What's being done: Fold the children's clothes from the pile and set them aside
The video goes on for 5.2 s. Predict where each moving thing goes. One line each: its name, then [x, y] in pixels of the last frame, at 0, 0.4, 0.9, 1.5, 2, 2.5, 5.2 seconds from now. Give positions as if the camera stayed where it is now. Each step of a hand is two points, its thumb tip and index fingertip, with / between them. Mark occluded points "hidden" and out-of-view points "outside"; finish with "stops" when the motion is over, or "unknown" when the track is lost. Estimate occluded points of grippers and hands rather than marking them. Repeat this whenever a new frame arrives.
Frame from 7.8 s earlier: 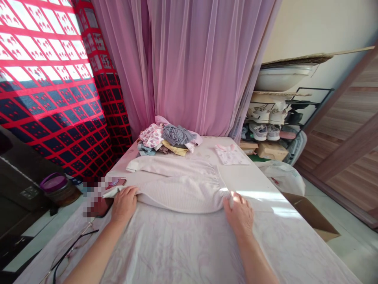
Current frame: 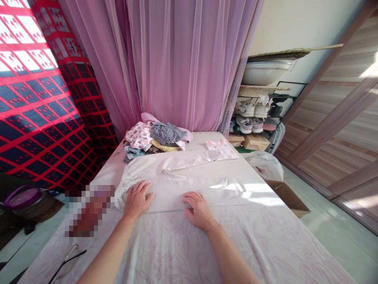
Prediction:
left hand: [151, 193]/[152, 184] [151, 194]/[152, 187] [144, 202]/[151, 196] [139, 203]/[146, 196] [145, 202]/[147, 193] [140, 204]/[148, 194] [127, 164]/[127, 163]
right hand: [190, 208]/[181, 202] [199, 194]/[196, 194] [185, 204]/[185, 199] [208, 223]/[197, 209] [228, 202]/[231, 195] [246, 210]/[246, 199] [206, 202]/[204, 203]

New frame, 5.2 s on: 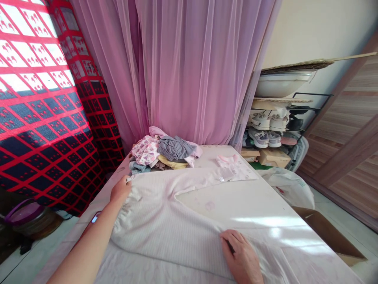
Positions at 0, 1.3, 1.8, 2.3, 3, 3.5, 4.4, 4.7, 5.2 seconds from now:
white ribbed children's pants: [174, 211] [183, 219] stops
left hand: [132, 182]/[132, 180] [181, 208]/[181, 205] [182, 210]/[182, 201] [184, 213]/[184, 202] [184, 212]/[183, 199] [184, 211]/[182, 198] [182, 208]/[179, 194] [171, 215]/[168, 201] [141, 228]/[146, 216]
right hand: [224, 239]/[220, 240] [225, 238]/[220, 238] [223, 182]/[223, 177] unknown

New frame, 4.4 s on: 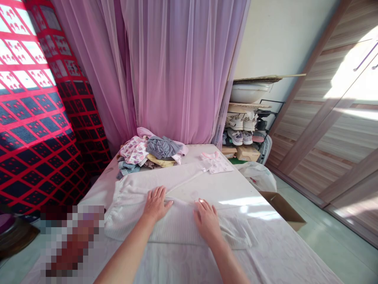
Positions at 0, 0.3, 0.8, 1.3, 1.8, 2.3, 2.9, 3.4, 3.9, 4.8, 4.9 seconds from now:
white ribbed children's pants: [175, 207] [175, 207] [175, 207] [169, 206] [169, 205] [170, 207] [169, 207] [148, 216] stops
left hand: [170, 200]/[167, 189] [160, 207]/[157, 195] [132, 221]/[136, 211] [140, 238]/[140, 218] [113, 235]/[126, 220] [110, 237]/[120, 221] [111, 237]/[121, 219] [110, 245]/[121, 222] [109, 243]/[120, 222] [104, 244]/[114, 227] [102, 245]/[112, 228]
right hand: [196, 210]/[193, 202] [197, 215]/[193, 207] [176, 242]/[172, 228] [182, 226]/[178, 228] [179, 234]/[176, 233] [177, 241]/[175, 233] [182, 235]/[175, 232] [186, 241]/[178, 237] [186, 242]/[178, 235] [182, 246]/[170, 239] [181, 248]/[168, 241]

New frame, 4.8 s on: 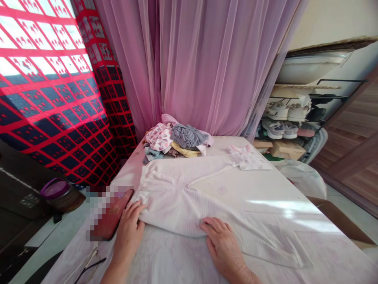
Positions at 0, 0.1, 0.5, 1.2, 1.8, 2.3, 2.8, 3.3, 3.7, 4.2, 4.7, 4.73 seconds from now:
left hand: [137, 218]/[145, 206] [136, 219]/[143, 206] [125, 222]/[132, 210] [121, 222]/[127, 209] [118, 231]/[128, 211] [119, 229]/[130, 209] [118, 231]/[129, 211] [116, 225]/[124, 208] [117, 223]/[124, 207] [116, 226]/[123, 209] [111, 230]/[117, 214] [111, 230]/[117, 214]
right hand: [213, 236]/[199, 227] [211, 238]/[197, 228] [197, 241]/[187, 232] [190, 242]/[180, 232] [195, 246]/[183, 236] [192, 243]/[183, 233] [194, 245]/[183, 236] [185, 243]/[174, 234] [182, 242]/[173, 235] [182, 244]/[173, 236] [177, 247]/[170, 238] [177, 248]/[170, 238]

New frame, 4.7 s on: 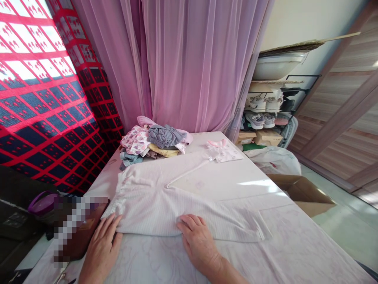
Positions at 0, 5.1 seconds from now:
white ribbed children's pants: [172, 199] [173, 186]
left hand: [116, 233]/[120, 217] [131, 178]/[128, 184]
right hand: [183, 236]/[175, 229] [224, 158]/[227, 152]

